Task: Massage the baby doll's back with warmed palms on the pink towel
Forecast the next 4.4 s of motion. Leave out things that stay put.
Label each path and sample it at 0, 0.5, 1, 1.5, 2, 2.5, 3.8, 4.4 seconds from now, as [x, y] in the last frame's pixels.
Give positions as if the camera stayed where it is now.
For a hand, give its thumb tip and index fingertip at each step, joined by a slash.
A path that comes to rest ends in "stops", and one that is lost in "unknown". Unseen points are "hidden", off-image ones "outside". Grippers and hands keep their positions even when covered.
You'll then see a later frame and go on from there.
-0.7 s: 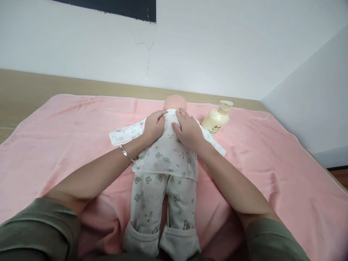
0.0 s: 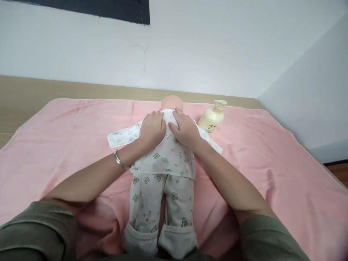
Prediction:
left hand: [163, 119]/[165, 116] [165, 123]/[166, 117] [165, 120]/[166, 117] [166, 124]/[168, 123] [170, 132]/[172, 122] [165, 124]/[165, 128] [164, 124]/[166, 128] [164, 127]/[165, 133]
right hand: [170, 121]/[172, 112] [172, 130]/[173, 122] [169, 130]/[171, 121] [171, 129]/[174, 120] [174, 119]/[177, 117] [172, 122]/[175, 120] stops

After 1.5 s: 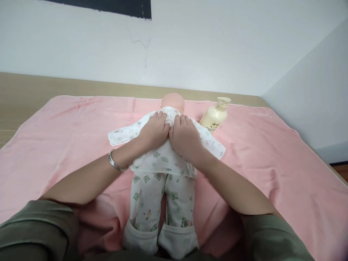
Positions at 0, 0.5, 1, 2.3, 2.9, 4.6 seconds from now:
left hand: [167, 122]/[169, 121] [171, 130]/[173, 120] [166, 121]/[166, 126] [165, 122]/[167, 126] [165, 125]/[166, 131] [162, 117]/[167, 113]
right hand: [172, 127]/[175, 118] [175, 117]/[179, 115] [173, 119]/[176, 118] [170, 122]/[174, 118] [171, 121]/[174, 119] [169, 130]/[170, 116]

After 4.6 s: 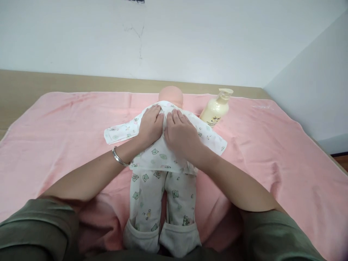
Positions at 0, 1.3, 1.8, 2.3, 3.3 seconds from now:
right hand: [167, 126]/[168, 111] [168, 120]/[163, 110] [172, 136]/[160, 119] [215, 79]/[214, 77] [213, 90]/[210, 88]

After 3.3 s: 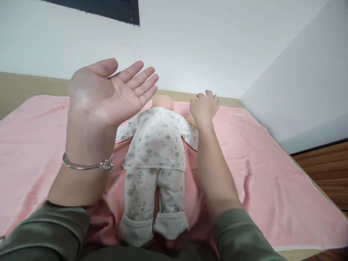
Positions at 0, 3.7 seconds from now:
right hand: [197, 99]/[195, 98] outside

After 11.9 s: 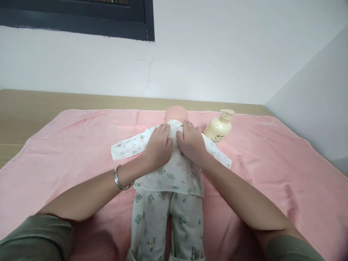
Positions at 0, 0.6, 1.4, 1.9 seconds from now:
left hand: [168, 136]/[171, 127] [166, 132]/[169, 133] [168, 136]/[170, 136] [169, 134]/[171, 131]
right hand: [180, 131]/[183, 122] [174, 138]/[180, 125] [175, 139]/[175, 131] [176, 139]/[180, 131]

